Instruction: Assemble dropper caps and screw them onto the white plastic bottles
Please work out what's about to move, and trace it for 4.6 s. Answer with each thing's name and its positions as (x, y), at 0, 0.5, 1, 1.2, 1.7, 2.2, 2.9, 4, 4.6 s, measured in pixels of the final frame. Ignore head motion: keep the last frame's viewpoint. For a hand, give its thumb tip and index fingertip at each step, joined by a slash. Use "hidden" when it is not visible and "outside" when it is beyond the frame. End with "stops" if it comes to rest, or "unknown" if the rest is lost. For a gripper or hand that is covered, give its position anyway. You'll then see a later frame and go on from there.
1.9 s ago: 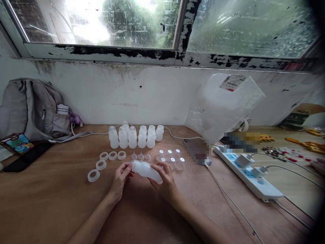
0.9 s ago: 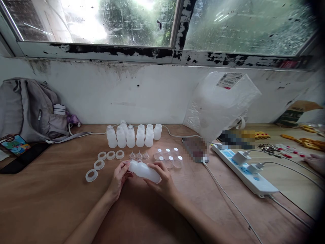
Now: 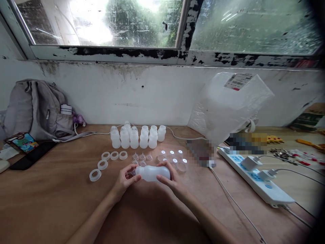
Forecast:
white plastic bottle: (155, 174) (154, 177) (152, 181) (151, 180) (152, 179) (155, 177) (158, 183) (154, 192) (153, 184)
screw collar with clear teat: (138, 173) (137, 176) (135, 180) (134, 179) (135, 178) (139, 174) (143, 183) (139, 188) hidden
left hand: (141, 175)/(141, 167) (139, 170)/(143, 180) (138, 169)/(139, 185) (136, 168)/(138, 184) (139, 171)/(137, 181) (138, 171)/(141, 165) (147, 190)/(148, 176) (144, 193)/(143, 190) (139, 186)/(141, 184)
right hand: (158, 176)/(159, 169) (158, 181)/(159, 172) (156, 190)/(154, 182) (157, 189)/(153, 183) (156, 185)/(153, 177) (158, 171)/(156, 171) unknown

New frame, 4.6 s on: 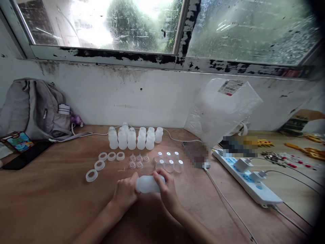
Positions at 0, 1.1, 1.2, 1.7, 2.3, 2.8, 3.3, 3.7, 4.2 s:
white plastic bottle: (150, 184) (135, 176) (136, 177) (137, 178) (134, 178) (131, 179) (132, 182) (132, 161) (134, 126)
screw collar with clear teat: hidden (139, 159) (143, 160) (149, 166) (148, 170) (145, 175) (146, 178) (146, 155) hidden
clear bottle cap: (160, 165) (160, 165) (160, 166) (158, 168) (155, 168) (151, 174) (151, 178) (151, 153) (140, 117)
left hand: (136, 186)/(137, 184) (138, 172)/(137, 165) (137, 172)/(136, 165) (134, 170)/(136, 167) (133, 168)/(136, 168) (130, 169)/(133, 172) (129, 172)/(132, 175) (122, 161)/(125, 157) (124, 161)/(124, 158)
right hand: (154, 173)/(153, 180) (157, 170)/(155, 163) (161, 167)/(160, 158) (158, 168)/(158, 163) (161, 165)/(162, 166) (156, 172)/(153, 170) (154, 175)/(150, 173) (155, 149)/(152, 148) (139, 117)/(139, 113)

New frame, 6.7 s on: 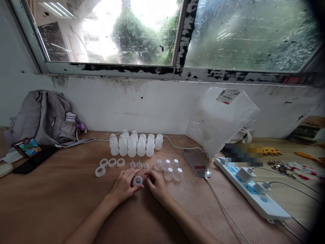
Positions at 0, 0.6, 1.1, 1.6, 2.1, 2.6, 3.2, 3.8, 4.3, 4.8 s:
clear silicone teat: (147, 176) (138, 182) (141, 181) (141, 180) (140, 182) (139, 181) (140, 179) stops
left hand: (141, 185)/(141, 173) (137, 175)/(138, 179) (141, 183)/(141, 179) (140, 180)/(141, 176) (139, 179)/(141, 183) (139, 178)/(140, 178) (140, 182)/(141, 176) stops
right hand: (148, 178)/(144, 176) (142, 183)/(139, 179) (144, 179)/(144, 182) (143, 178)/(142, 177) (143, 178)/(143, 184) (141, 180)/(140, 179) stops

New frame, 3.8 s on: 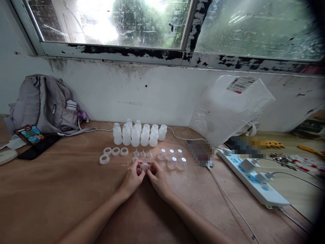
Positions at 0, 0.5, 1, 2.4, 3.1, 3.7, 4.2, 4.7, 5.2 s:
white screw ring: (145, 167) (143, 166) (145, 166) (144, 170) (145, 169) (144, 167) (140, 169) (136, 167) (134, 165)
clear silicone teat: (145, 166) (143, 165) (145, 166) (144, 169) (145, 168) (144, 167) (141, 169) (136, 167) (134, 165)
left hand: (144, 170)/(145, 164) (143, 169)/(144, 164) (144, 168)/(145, 163) (145, 168)/(144, 169) (144, 170)/(145, 167) (143, 166)/(145, 164) (147, 171)/(146, 167) (139, 168)/(142, 164) (137, 166)/(138, 161)
right hand: (147, 169)/(145, 165) (146, 169)/(145, 166) (148, 167)/(146, 165) (147, 167)/(145, 170) (148, 169)/(147, 170) (150, 164)/(148, 160) (149, 166)/(149, 171) (148, 143)/(147, 138) (147, 133)/(146, 133)

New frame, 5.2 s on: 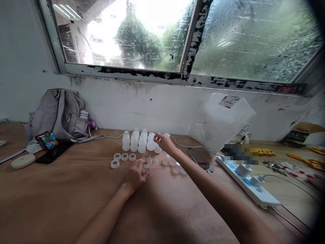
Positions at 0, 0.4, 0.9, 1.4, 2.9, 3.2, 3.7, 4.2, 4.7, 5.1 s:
white screw ring: (145, 168) (143, 167) (147, 165) (146, 163) (147, 164) (149, 165) (146, 169) (147, 168) (147, 175) (145, 163)
clear silicone teat: (145, 168) (142, 167) (146, 164) hidden hidden hidden hidden (143, 166) (141, 171) (142, 159)
white plastic bottle: (151, 143) (157, 166) (158, 164) (159, 168) (159, 168) (160, 172) (157, 174) (158, 179) (161, 182) (155, 174)
left hand: (147, 169)/(148, 164) (146, 166)/(146, 162) (147, 163)/(147, 161) (144, 161)/(145, 160) (144, 161)/(143, 158) (147, 163)/(144, 159) (148, 162)/(144, 159) (150, 165)/(152, 168) (156, 171)/(154, 170) (149, 164)/(148, 162)
right hand: (155, 140)/(154, 140) (160, 161)/(159, 160) (158, 172)/(158, 163) (161, 173)/(159, 162) (160, 169)/(160, 165) (161, 168)/(160, 167) (157, 176)/(156, 168) (158, 170)/(153, 177) (159, 171)/(153, 182) (160, 167)/(152, 171)

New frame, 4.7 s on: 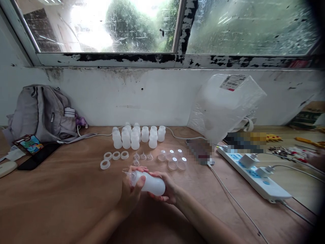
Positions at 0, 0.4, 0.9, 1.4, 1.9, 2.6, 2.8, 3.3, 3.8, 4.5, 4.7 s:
white screw ring: (135, 178) (136, 163) (141, 159) (146, 160) (151, 165) (154, 171) (154, 171) (154, 169) (155, 136) hidden hidden
clear silicone teat: (127, 174) (132, 158) (141, 154) (149, 155) (156, 161) (158, 168) (158, 168) (158, 167) hidden hidden hidden
white plastic bottle: (152, 184) (147, 175) (141, 178) (139, 174) (142, 176) (143, 178) (144, 177) (145, 176) (149, 144) (144, 131) (144, 130)
clear bottle cap: (173, 163) (173, 163) (174, 163) (169, 165) (159, 161) (158, 168) (158, 168) (158, 166) (159, 133) hidden hidden
left hand: (144, 174)/(143, 172) (140, 163)/(140, 161) (145, 167)/(142, 161) (144, 167)/(142, 160) (148, 172)/(146, 166) (151, 178)/(147, 171) (152, 180)/(147, 174) (151, 179)/(147, 170) (133, 162)/(134, 156) (128, 162)/(127, 159) (129, 164)/(128, 162)
right hand: (151, 171)/(145, 184) (151, 167)/(144, 171) (171, 159)/(171, 156) (170, 162)/(168, 159) (165, 155)/(164, 158) (159, 161)/(162, 168) (159, 161)/(162, 167) (159, 161)/(160, 166) (157, 138)/(160, 133) (142, 132)/(144, 129) (143, 131)/(145, 128)

